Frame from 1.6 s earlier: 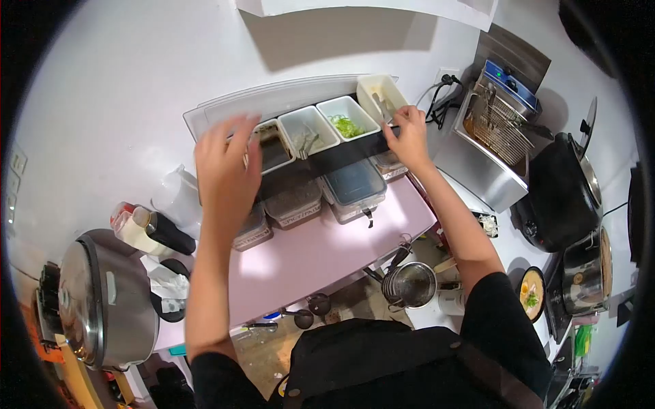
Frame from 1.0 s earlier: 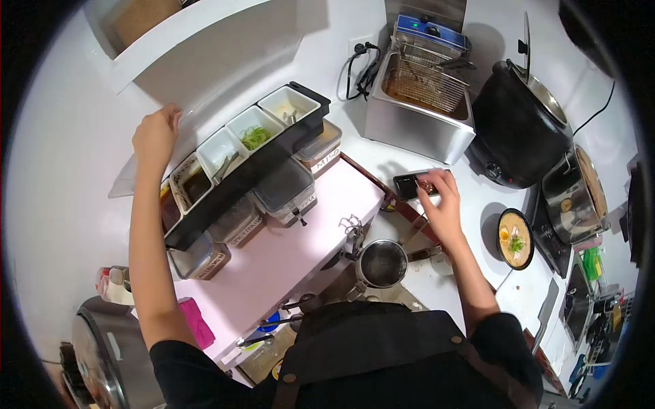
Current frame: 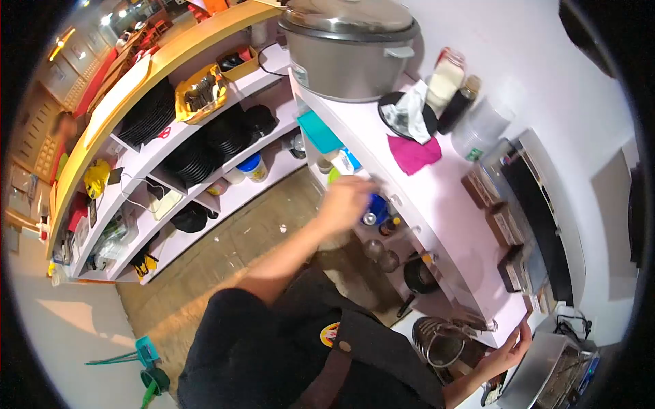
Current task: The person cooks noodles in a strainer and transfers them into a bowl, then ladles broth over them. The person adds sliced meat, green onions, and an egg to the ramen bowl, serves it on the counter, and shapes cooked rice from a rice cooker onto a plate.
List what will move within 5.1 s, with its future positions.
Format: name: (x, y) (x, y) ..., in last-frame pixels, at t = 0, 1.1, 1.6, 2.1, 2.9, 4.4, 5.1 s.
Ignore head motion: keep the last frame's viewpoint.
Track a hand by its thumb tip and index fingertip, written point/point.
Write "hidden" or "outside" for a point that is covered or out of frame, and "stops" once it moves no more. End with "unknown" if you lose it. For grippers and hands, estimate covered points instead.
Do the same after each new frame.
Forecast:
black soup spoon: hidden hidden (335, 324) outside outside (141, 338) (72, 152)
black bowl of ramen: outside outside outside outside outside (136, 314) (83, 138)
left hand: (363, 197)/(374, 187) (244, 44)/(239, 41) (327, 327)/(334, 325) outside outside (111, 336)/(129, 342) (64, 135)/(71, 145)
right hand: (518, 330)/(523, 323) (370, 203)/(379, 191) (332, 363)/(342, 346) outside outside (102, 272)/(117, 295) (81, 106)/(81, 122)

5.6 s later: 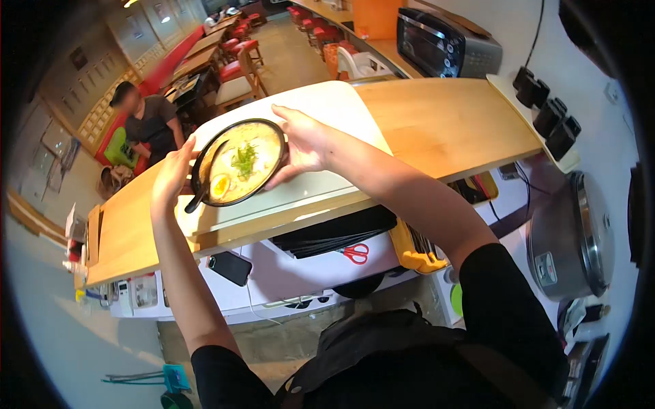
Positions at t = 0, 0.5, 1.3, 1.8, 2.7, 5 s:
black soup spoon: (207, 176) (230, 183) hidden hidden hidden hidden
left hand: (193, 135)/(199, 154) (186, 171)/(181, 145) (412, 271)/(410, 256) (434, 245)/(434, 234) (455, 266)/(454, 263) unknown
right hand: (272, 105)/(247, 138) (390, 155)/(362, 153) outside (484, 389)/(484, 387) (460, 396)/(460, 394) unknown

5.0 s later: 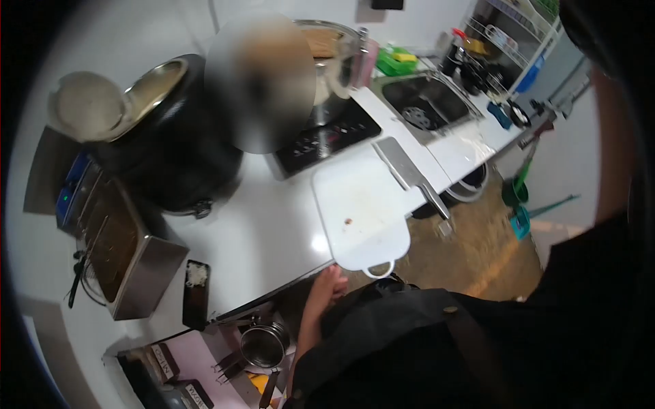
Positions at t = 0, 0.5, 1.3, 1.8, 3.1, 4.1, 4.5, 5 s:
white cutting board: (360, 210) (363, 220) (437, 160) (432, 138) (429, 115) stops
steel cleaver: (407, 172) (406, 173) (508, 129) (496, 101) hidden hidden hidden hidden
round metal soup warmer lid: (88, 106) (88, 106) (88, 106) (88, 106) (88, 106) (87, 111) (80, 106) (150, 96)

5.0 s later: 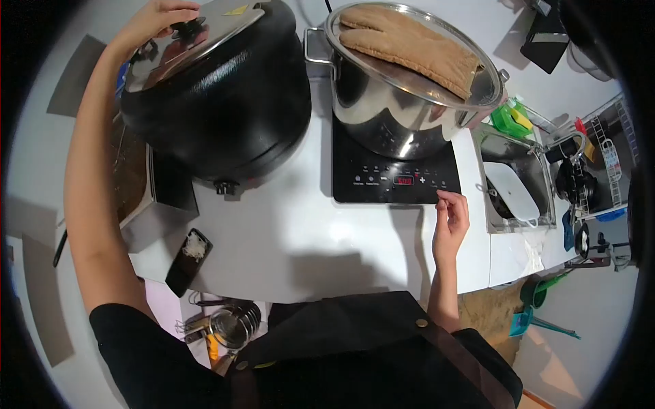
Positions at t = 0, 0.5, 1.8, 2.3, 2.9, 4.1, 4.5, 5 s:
round metal soup warmer lid: (194, 41) (67, 243) hidden hidden hidden hidden hidden hidden
left hand: (196, 12)/(192, 8) (237, 351)/(233, 343) outside outside outside outside unknown
right hand: (442, 200)/(439, 195) (282, 269)/(272, 265) outside unknown

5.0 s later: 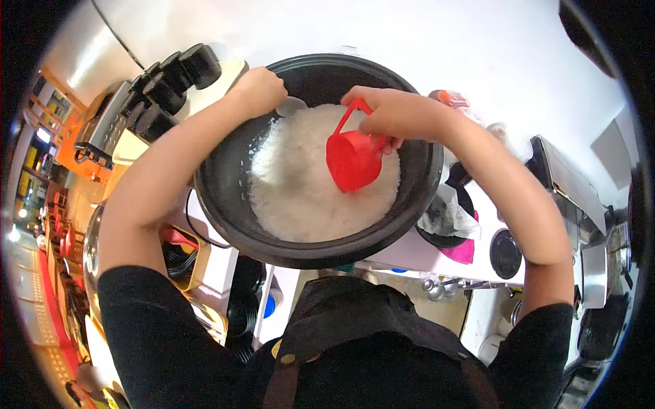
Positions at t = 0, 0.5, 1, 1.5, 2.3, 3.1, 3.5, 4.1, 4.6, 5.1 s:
white rice paddle: (287, 104) (272, 170) (284, 106) (270, 143) (276, 125) hidden hidden (296, 198) (301, 204) (291, 120)
red plastic rice mold: (354, 158) (339, 207) (322, 214) (318, 212) (336, 212) (355, 216) (352, 215) (348, 214) (341, 215) (343, 157)
left hand: (269, 101)/(264, 101) (249, 169)/(240, 167) (273, 101)/(275, 97) (257, 144)/(258, 138) (263, 120)/(258, 119) (243, 185)/(236, 183) (261, 199)/(254, 197) (274, 206)/(266, 202) (285, 203)/(274, 199) (265, 121)/(262, 120)
right hand: (366, 130)/(348, 113) (340, 166)/(338, 164) (331, 184)/(338, 182) (333, 182)/(335, 182) (347, 180)/(344, 177) (347, 176)/(352, 181) (344, 178)/(349, 181) (333, 180)/(341, 181) (324, 180)/(332, 183) (364, 122)/(370, 133)

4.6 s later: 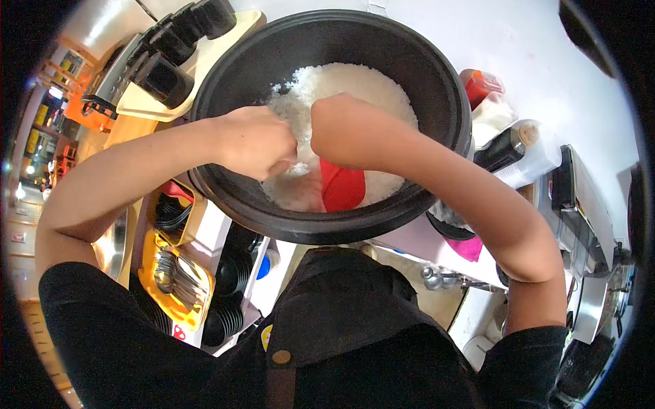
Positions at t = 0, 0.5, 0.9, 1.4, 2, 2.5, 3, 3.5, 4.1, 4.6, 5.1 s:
white rice paddle: (299, 167) (296, 70) (325, 53) (268, 105) hidden hidden (293, 62) (347, 83) (340, 83) (320, 59) (300, 37)
red plastic rice mold: (342, 185) (354, 119) (363, 93) (385, 148) (377, 166) (360, 104) (352, 81) (355, 87) (349, 84) (345, 116) (346, 87)
left hand: (281, 164)/(269, 158) (265, 68)/(263, 68) (289, 69)/(312, 45) (235, 100)/(235, 99) (307, 170)/(285, 174) (300, 109)/(284, 108) (262, 66)/(274, 67) (326, 91)/(334, 91) (305, 84)/(313, 89) (280, 107)/(268, 108) (268, 49)/(275, 42)
right hand: (326, 141)/(335, 146) (384, 82)/(389, 97) (386, 77)/(389, 82) (393, 112)/(405, 118) (374, 143)/(386, 139) (368, 89)/(372, 95) (386, 102)/(383, 112) (378, 112)/(375, 121) (372, 102)/(374, 111) (349, 101)/(357, 106) (368, 99)/(361, 100)

